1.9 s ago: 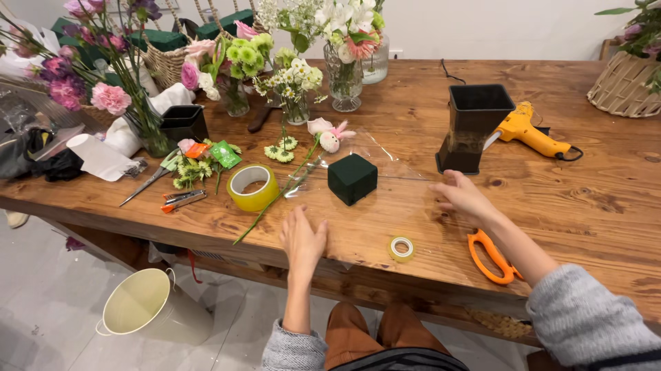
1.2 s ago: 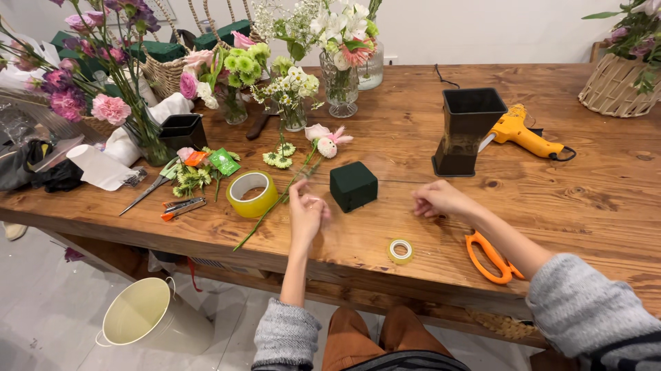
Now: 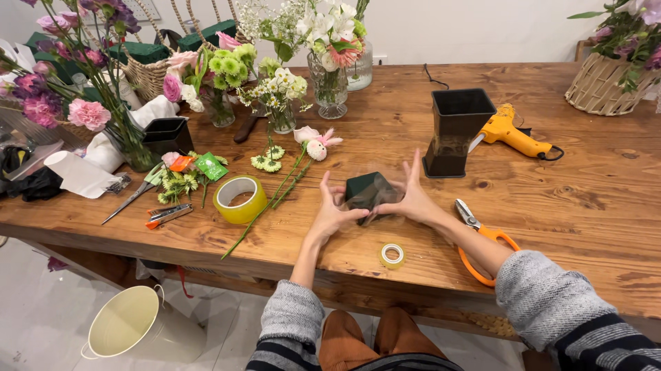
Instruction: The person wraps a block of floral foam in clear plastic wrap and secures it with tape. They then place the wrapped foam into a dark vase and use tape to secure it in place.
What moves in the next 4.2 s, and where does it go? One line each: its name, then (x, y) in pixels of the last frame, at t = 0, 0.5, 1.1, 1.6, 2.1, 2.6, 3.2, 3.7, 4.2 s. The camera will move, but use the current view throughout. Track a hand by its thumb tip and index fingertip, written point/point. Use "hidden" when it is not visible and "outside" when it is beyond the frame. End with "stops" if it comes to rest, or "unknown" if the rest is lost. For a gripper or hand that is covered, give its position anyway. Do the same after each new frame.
dark green floral foam block: (369, 196) (368, 198) (370, 198) (367, 203) (366, 205) (365, 205) (360, 204) (356, 202) (372, 223)
clear plastic wrap: (375, 199) (369, 201) (367, 199) (366, 202) (365, 202) (364, 202) (359, 202) (355, 201) (372, 224)
left hand: (368, 214)/(327, 174) (370, 205)/(350, 179) (365, 174)/(363, 168) (336, 164)/(348, 159) (359, 223)/(344, 166) (345, 191)/(349, 181) (348, 184)/(345, 178) (351, 184)/(349, 178) (366, 184)/(373, 169)
right hand: (372, 214)/(420, 147) (368, 211)/(372, 176) (364, 210)/(361, 174) (354, 199)/(353, 172) (356, 195)/(355, 179) (357, 195)/(348, 175) (356, 208)/(347, 172) (340, 231)/(352, 165) (347, 205)/(351, 180)

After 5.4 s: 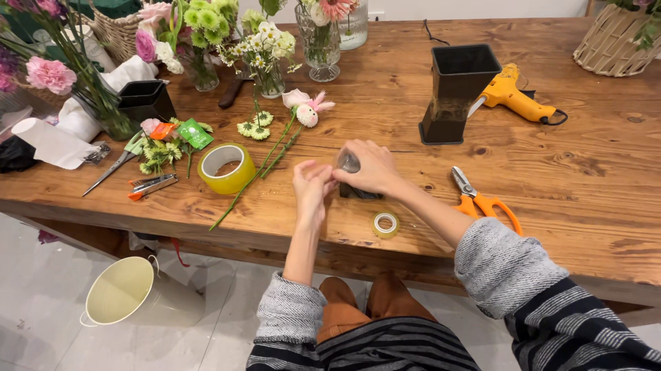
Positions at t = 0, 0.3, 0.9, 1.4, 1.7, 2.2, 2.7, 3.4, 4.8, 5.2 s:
dark green floral foam block: (357, 179) (356, 179) (403, 167) (450, 186) (443, 186) (438, 187) (443, 188) (441, 186) (450, 216) (455, 203)
clear plastic wrap: (352, 168) (349, 166) (401, 165) (449, 183) (444, 183) (438, 183) (442, 184) (441, 182) (453, 212) (458, 198)
small roll of clear tape: (385, 224) (385, 224) (385, 220) (394, 221) (399, 221) (411, 216) hidden hidden (398, 180) (409, 169)
left hand: (331, 168)/(314, 160) (338, 162)/(330, 147) (396, 222)/(395, 201) (410, 229)/(403, 226) (411, 226)/(404, 221) (429, 222)/(428, 221) (445, 199)/(434, 199) (458, 208)/(430, 196) (412, 189)/(394, 188) (406, 164)/(405, 184)
right hand: (334, 175)/(343, 162) (332, 174)/(335, 151) (394, 133)/(392, 133) (436, 153)/(433, 154) (426, 155)/(424, 156) (419, 155)/(419, 157) (416, 156)/(418, 160) (411, 159)/(414, 162) (457, 205)/(440, 199) (472, 170)/(449, 164)

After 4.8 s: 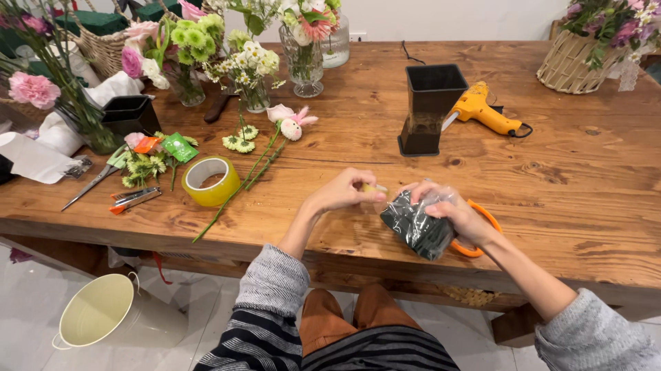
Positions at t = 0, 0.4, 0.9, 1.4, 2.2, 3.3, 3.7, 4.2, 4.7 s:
dark green floral foam block: (417, 224) (421, 211) (429, 160) (394, 188) (381, 200) (392, 202) (403, 229) (404, 203) (392, 184)
clear plastic wrap: (420, 220) (424, 207) (429, 158) (395, 186) (379, 195) (391, 199) (407, 224) (412, 201) (394, 181)
small roll of clear tape: (372, 191) (380, 180) (417, 226) (415, 240) (369, 259) (351, 199) (354, 197) (375, 211) (399, 226)
left hand: (384, 200)/(368, 199) (377, 175)/(377, 194) (419, 232)/(414, 201) (407, 221)/(423, 213) (383, 252)/(373, 264) (362, 217)/(347, 207) (374, 206)/(357, 212) (381, 210)/(388, 190) (404, 223)/(356, 175)
right hand: (423, 213)/(409, 208) (435, 180)/(415, 175) (443, 123)/(434, 130) (385, 154)/(391, 154) (361, 191)/(369, 180) (381, 195)/(380, 187) (422, 213)/(402, 210) (431, 159)/(407, 159) (400, 149)/(401, 155)

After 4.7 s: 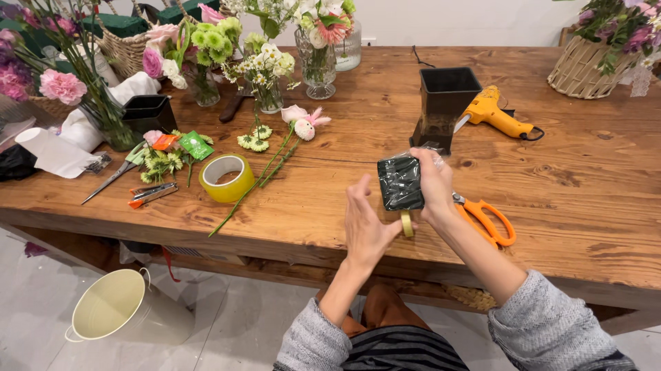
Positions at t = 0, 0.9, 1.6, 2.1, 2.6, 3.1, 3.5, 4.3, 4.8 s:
dark green floral foam block: (401, 182) (394, 209) (407, 213) (422, 190) (427, 168) (408, 184) (404, 207) (397, 219) (390, 235)
clear plastic wrap: (403, 180) (392, 204) (406, 208) (426, 186) (431, 168) (409, 181) (403, 203) (395, 215) (389, 234)
small roll of clear tape: (407, 224) (351, 235) (363, 196) (385, 201) (402, 205) (418, 226) (390, 226) (360, 189) (357, 209)
left hand: (412, 221)/(367, 173) (370, 242)/(353, 245) (381, 211)/(364, 207) (383, 187)/(400, 187) (400, 200)/(407, 205) (427, 223)/(378, 193) (381, 222)/(391, 226) (375, 208)/(359, 194) (371, 233)/(359, 217)
right hand: (410, 149)/(410, 155) (372, 203)/(376, 193) (390, 210)/(388, 201) (446, 155)/(430, 163) (452, 136)/(437, 141) (417, 146)/(421, 149) (384, 191)/(389, 183) (379, 225)/(380, 212) (380, 242)/(380, 233)

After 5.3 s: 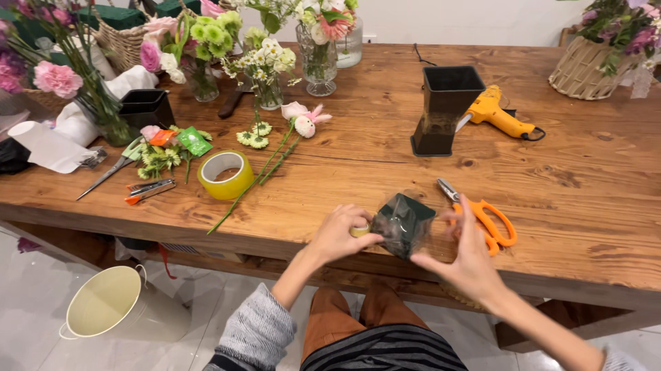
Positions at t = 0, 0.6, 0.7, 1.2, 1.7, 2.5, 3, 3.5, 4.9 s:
dark green floral foam block: (402, 224) (402, 195) (402, 193) (404, 203) (408, 199) (408, 199) (408, 199) (408, 199) (415, 202)
clear plastic wrap: (403, 226) (403, 196) (403, 194) (410, 202) (411, 198) stops
small roll of clear tape: (360, 230) (393, 236) (396, 234) (357, 205) (354, 221) (356, 219) (327, 190) stops
orange-handled scissors: (476, 215) (476, 215) (476, 215) (476, 215) (476, 220) (404, 260) (452, 282) (510, 200) (489, 160)
left hand: (380, 241)/(365, 236) (407, 245)/(393, 245) (410, 249)/(394, 247) (374, 215)/(356, 213) (366, 227)/(360, 225) (366, 225)/(358, 225) (384, 229)/(360, 180) (380, 180)/(399, 155) (414, 226)/(416, 223)
right hand: (412, 262)/(464, 196) (387, 227)/(446, 159) (391, 214)/(443, 152) (409, 227)/(419, 148) (480, 249)/(476, 204) (402, 229)/(375, 258) (433, 286)/(426, 300) (472, 205)/(488, 189) (454, 158)/(466, 151)

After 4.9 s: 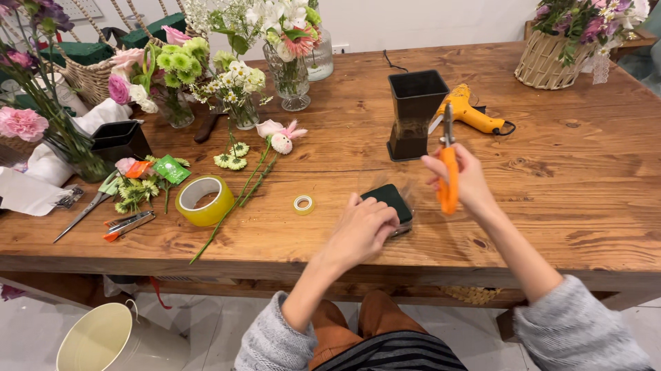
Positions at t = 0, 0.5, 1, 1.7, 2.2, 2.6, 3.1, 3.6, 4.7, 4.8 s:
dark green floral foam block: (388, 208) (389, 230) stops
clear plastic wrap: (390, 206) (385, 227) (386, 222) (386, 222) (386, 222) (388, 224) (390, 227) stops
orange-handled scissors: (448, 163) (485, 235) (460, 229) (454, 223) (445, 218) (451, 219) (447, 229) (458, 223) (444, 202) (447, 201)
left hand: (392, 231)/(393, 229) (402, 197)/(426, 174) (408, 197)/(412, 196) (409, 196)/(410, 195) (410, 195)/(409, 194) (417, 196)/(415, 196) (429, 201)/(427, 199) (421, 191)/(418, 188) (405, 174)/(412, 175) (413, 173)/(417, 173)
right hand: (423, 161)/(435, 153) (460, 251)/(471, 224) (438, 252)/(450, 217) (437, 239)/(449, 214) (429, 230)/(432, 204) (442, 231)/(443, 213) (419, 246)/(435, 214) (448, 232)/(446, 214) (440, 215)/(437, 197) (443, 216)/(442, 197)

